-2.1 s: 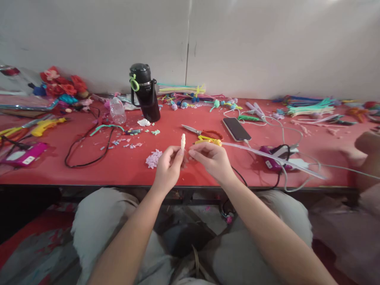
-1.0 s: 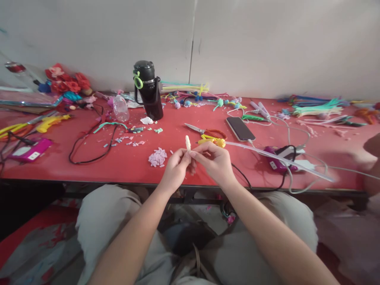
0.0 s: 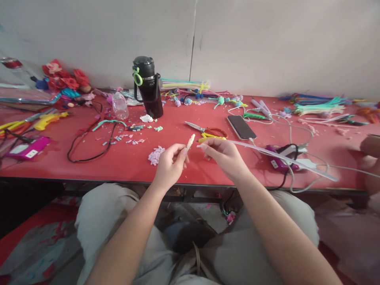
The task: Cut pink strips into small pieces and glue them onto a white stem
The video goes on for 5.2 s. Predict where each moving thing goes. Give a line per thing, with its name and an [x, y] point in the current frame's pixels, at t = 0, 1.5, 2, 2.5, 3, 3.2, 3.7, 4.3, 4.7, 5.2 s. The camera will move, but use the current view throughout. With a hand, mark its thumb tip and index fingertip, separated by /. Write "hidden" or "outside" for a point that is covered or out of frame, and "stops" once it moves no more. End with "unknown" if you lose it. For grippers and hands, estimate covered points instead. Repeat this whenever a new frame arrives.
white stem: [191, 142] [188, 144] [187, 145] [189, 146] [189, 149] [190, 150] stops

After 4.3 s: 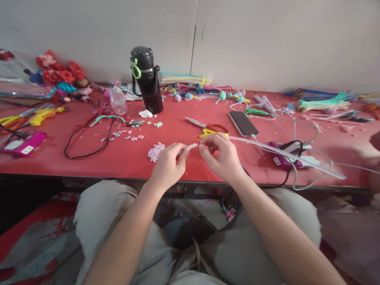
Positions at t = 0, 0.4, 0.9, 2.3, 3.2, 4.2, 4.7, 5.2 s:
left hand: [206, 147]/[206, 151] [207, 147]/[206, 151] [207, 148]/[206, 151] [207, 149]/[208, 148] [207, 151]/[209, 149] [204, 148]/[206, 152] [204, 148]/[207, 152] [198, 143]/[203, 144]

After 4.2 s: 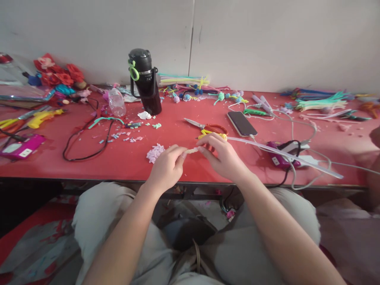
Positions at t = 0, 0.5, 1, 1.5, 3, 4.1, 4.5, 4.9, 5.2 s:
white stem: [192, 151] [192, 152] [184, 146] [177, 141] [173, 143] [159, 138] [153, 140] [156, 143] [155, 143]
yellow hot glue gun: [216, 135] [216, 135] [216, 135] [216, 135] [203, 140] [210, 137] stops
small pink piece: [196, 150] [196, 152] [188, 144] [180, 137] hidden hidden hidden hidden hidden
left hand: [203, 149]/[205, 153] [202, 149]/[206, 153] [196, 144]/[201, 145] [189, 141]/[192, 145] [186, 142]/[189, 147] [171, 139]/[174, 143] [166, 141]/[170, 146] [169, 141]/[174, 146] [168, 141]/[174, 147]
right hand: [217, 144]/[213, 145] [217, 145]/[214, 150] [220, 143]/[218, 150] [230, 150]/[243, 151] [215, 146]/[213, 147] [220, 142]/[224, 142] [229, 155]/[249, 159] [187, 154]/[184, 155] [182, 154]/[179, 154]

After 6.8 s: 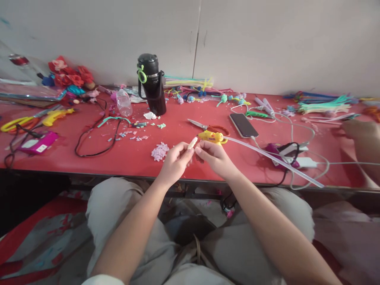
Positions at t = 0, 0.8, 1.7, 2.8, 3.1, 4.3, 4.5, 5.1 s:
right hand: [211, 145]/[213, 152] [213, 145]/[215, 149] [218, 141]/[218, 143] [220, 140]/[219, 144] [217, 144]/[217, 144] stops

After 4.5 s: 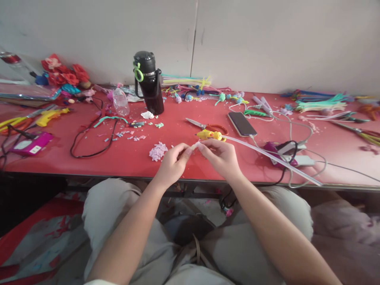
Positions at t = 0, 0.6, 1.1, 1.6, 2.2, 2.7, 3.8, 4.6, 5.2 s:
white stem: [194, 146] [194, 147] [193, 144] [181, 140] [175, 141] [178, 143] [178, 143] [155, 140] [154, 140]
yellow hot glue gun: [212, 135] [212, 135] [212, 135] [212, 135] [212, 141] [211, 145] [210, 146] [212, 139] [212, 139]
small pink piece: [198, 143] [198, 143] [195, 141] [184, 137] hidden hidden hidden hidden hidden
left hand: [210, 145]/[210, 151] [210, 145]/[210, 152] [207, 143]/[209, 150] [195, 138]/[196, 149] [188, 137]/[187, 149] [192, 138]/[190, 151] [192, 139]/[187, 152] [168, 137]/[168, 147] [167, 136]/[168, 146]
right hand: [215, 143]/[211, 144] [215, 144]/[213, 145] [216, 142]/[214, 146] [229, 149]/[243, 151] [219, 145]/[221, 148] [217, 148]/[220, 153] [217, 148]/[217, 152] [225, 148]/[239, 150] [175, 164]/[166, 152]

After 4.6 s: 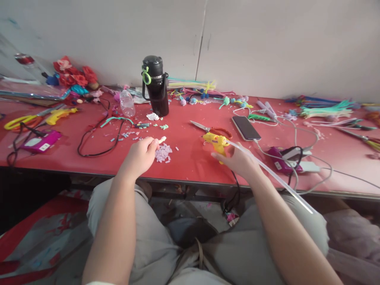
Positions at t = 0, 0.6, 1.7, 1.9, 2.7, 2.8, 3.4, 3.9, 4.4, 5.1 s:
white stem: [161, 140] [161, 140] [161, 142] [167, 138] [192, 143] [191, 143] [190, 142] [193, 142] [194, 144] [196, 145]
small pink piece: hidden hidden [171, 154] [175, 145] [194, 150] [194, 150] [195, 148] [196, 148] [197, 149] [202, 144]
left hand: [174, 138]/[173, 148] [173, 137]/[173, 147] [173, 137]/[173, 148] [181, 135]/[182, 145] [210, 144]/[210, 152] [209, 144]/[209, 151] [209, 142]/[206, 151] [211, 142]/[208, 153] [214, 146]/[209, 154] [210, 144]/[203, 156]
right hand: [229, 150]/[243, 153] [180, 165]/[171, 153] [187, 150]/[186, 152] [192, 141]/[194, 148] [210, 146]/[213, 159] [210, 145]/[214, 157] [212, 144]/[212, 151] [212, 144]/[213, 152] [213, 146]/[214, 154] [221, 139]/[221, 146]

